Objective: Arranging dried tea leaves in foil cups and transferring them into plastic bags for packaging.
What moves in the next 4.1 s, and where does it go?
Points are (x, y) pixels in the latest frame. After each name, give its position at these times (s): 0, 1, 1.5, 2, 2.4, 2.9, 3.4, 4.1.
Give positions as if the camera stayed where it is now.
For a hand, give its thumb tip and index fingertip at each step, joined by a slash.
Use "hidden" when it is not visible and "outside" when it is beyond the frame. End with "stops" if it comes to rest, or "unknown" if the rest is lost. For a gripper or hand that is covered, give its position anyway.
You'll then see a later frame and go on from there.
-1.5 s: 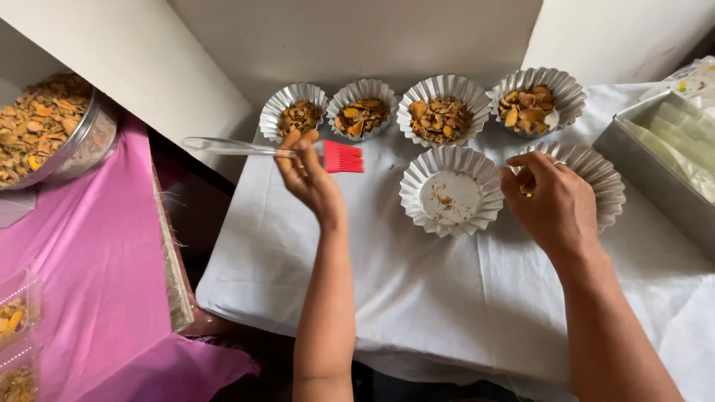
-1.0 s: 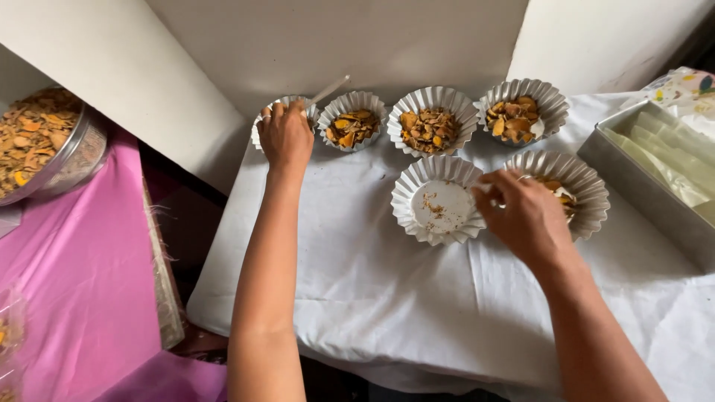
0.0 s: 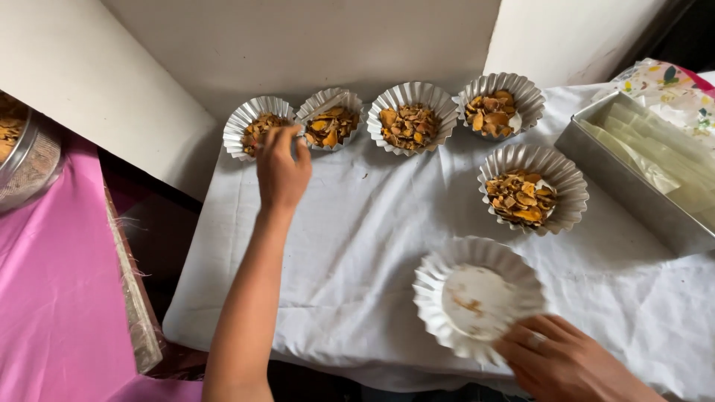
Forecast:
empty fluted foil cup with crumbs: (478, 298) (650, 307) stops
fluted foil cup of dried slices: hidden hidden hidden hidden (481, 365) (372, 345) (284, 228) (250, 202)
fluted foil cup of dried slices: hidden hidden hidden hidden hidden outside (384, 351) (383, 347)
left hand: (299, 141)/(301, 129) (441, 331)/(447, 321) (457, 359)/(463, 352) outside (430, 383)/(425, 339) (327, 330)/(319, 351) (244, 239)/(250, 256) (325, 313)/(321, 299)

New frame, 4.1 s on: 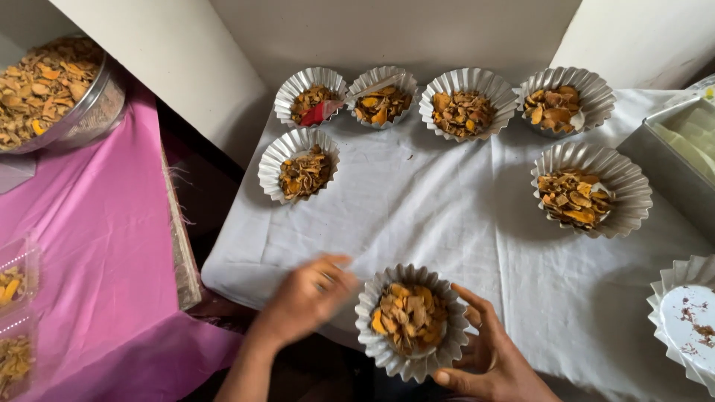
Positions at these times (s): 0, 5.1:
large fluted foil cup: (591, 190) (499, 181)
fluted foil cup of dried slices: (412, 322) (387, 166)
left hand: (358, 281)/(352, 270) (483, 220)/(473, 209)

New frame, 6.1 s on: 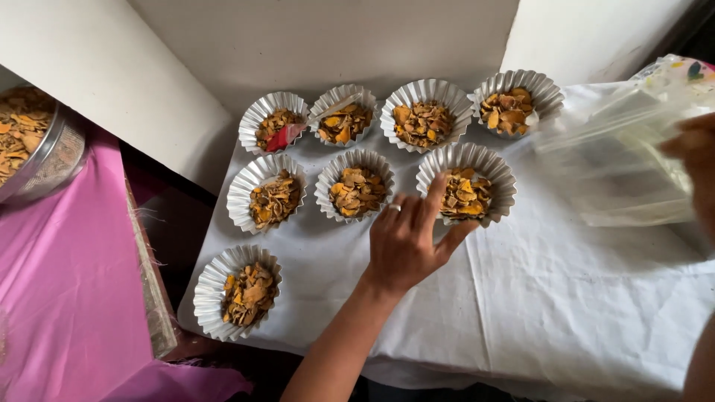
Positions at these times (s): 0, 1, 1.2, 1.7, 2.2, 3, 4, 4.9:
clear plastic bag: (620, 159) (544, 194) (558, 197) (555, 184) (549, 185) (545, 186) (542, 188) (548, 188)
handful of dried orange-brown slices: (464, 194) hidden hidden (474, 199) (477, 201) (457, 152) (498, 181) (477, 195)
left hand: (477, 224)/(445, 176) (508, 227)/(500, 188) (508, 227)/(493, 176) (448, 190)/(455, 186) (456, 201)/(463, 200) (470, 161)/(465, 140) (483, 187)/(507, 165) (482, 213)/(467, 178)
right hand: (673, 131)/(659, 138) (486, 217)/(532, 148) (492, 219)/(514, 159) (501, 208)/(525, 141) (497, 211)/(517, 144) (495, 211)/(519, 142) (494, 213)/(514, 146) (504, 212)/(543, 143)

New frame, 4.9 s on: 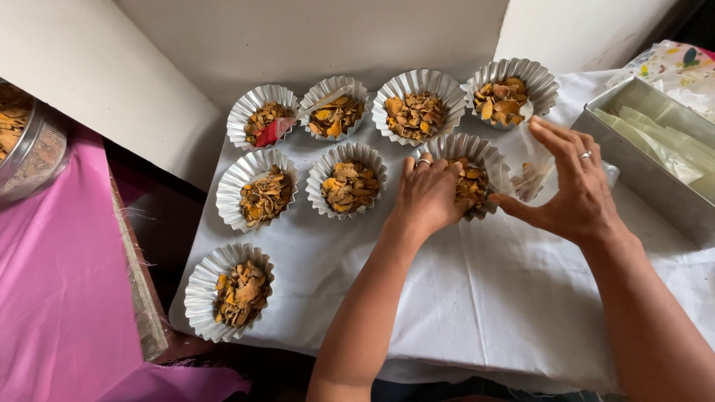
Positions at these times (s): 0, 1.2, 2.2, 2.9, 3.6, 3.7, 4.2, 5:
clear plastic bag: (538, 174) (533, 179) (530, 167) (520, 171) (519, 174) (519, 175) (520, 175) (524, 179)
handful of dried orange-brown slices: (469, 184) (464, 174) (521, 167) (503, 174) (499, 178) (498, 178) (496, 179) (471, 165)
left hand: (474, 202)/(459, 167) (481, 173)/(461, 165) (470, 148)/(475, 135) (478, 208)/(438, 201) (453, 199)/(442, 195) (451, 198)/(445, 188) (473, 174)/(453, 169) (486, 166)/(471, 156)
right hand: (495, 200)/(533, 128) (491, 205)/(515, 136) (492, 198)/(552, 126) (484, 206)/(527, 132) (482, 211)/(520, 140) (481, 211)/(519, 140) (481, 210)/(518, 136) (478, 207)/(513, 135)

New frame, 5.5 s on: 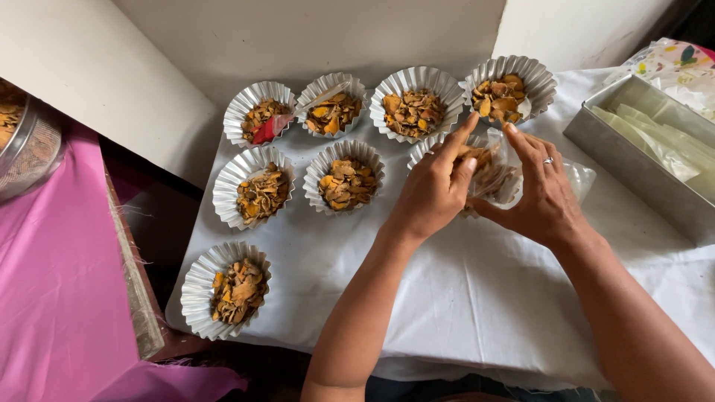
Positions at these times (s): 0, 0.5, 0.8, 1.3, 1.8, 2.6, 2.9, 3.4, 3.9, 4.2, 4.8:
clear plastic bag: (522, 174) (516, 171) (519, 164) (522, 162) (519, 164) (515, 173) (515, 171) (516, 170) (514, 173) (510, 174) (509, 163)
handful of dried orange-brown slices: (477, 160) (481, 169) (499, 159) (503, 157) (497, 161) (443, 133) (467, 141) (482, 159) (495, 171) (493, 174) (519, 176)
left hand: (471, 162)/(475, 115) (491, 175)/(479, 160) (469, 156)/(484, 135) (453, 198)/(452, 177) (443, 197)/(451, 184) (454, 137)/(447, 134) (475, 148)/(470, 144) (469, 149)/(477, 139) (498, 184)/(498, 168) (501, 191)/(499, 168) (499, 186)/(501, 175)
right hand: (473, 202)/(509, 129) (475, 200)/(514, 130) (481, 196)/(526, 126) (484, 192)/(527, 120) (480, 199)/(522, 124) (471, 203)/(513, 127) (473, 199)/(517, 127) (472, 197)/(516, 127) (481, 198)/(531, 125) (480, 197)/(527, 128) (482, 212)/(525, 130)

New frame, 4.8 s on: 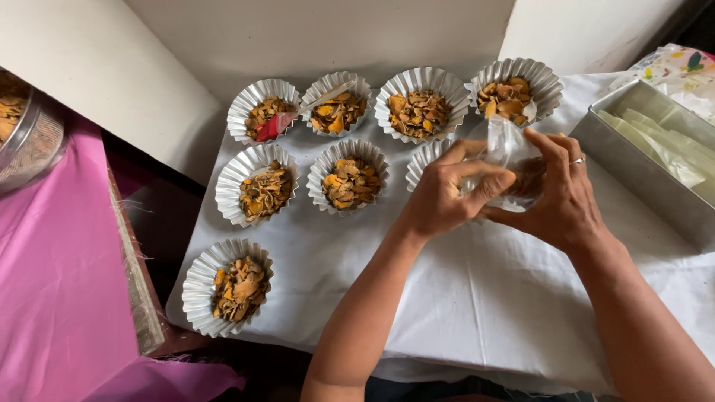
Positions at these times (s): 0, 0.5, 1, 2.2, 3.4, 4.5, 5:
clear plastic bag: (516, 165) (536, 158) (520, 164) (512, 166) (516, 163) stops
handful of dried orange-brown slices: (525, 179) (543, 171) (536, 181) (526, 185) (524, 177) stops
left hand: (507, 188)/(508, 177) (478, 178)/(477, 163) (471, 195)/(462, 189) (474, 154)/(473, 134) (469, 148)/(477, 131) (448, 210)/(459, 200) (465, 198)/(468, 200)
right hand: (487, 214)/(533, 133) (503, 193)/(567, 112) (496, 199)/(542, 121) (490, 206)/(529, 124) (495, 202)/(545, 117) (500, 199)/(536, 120) (503, 198)/(539, 120)

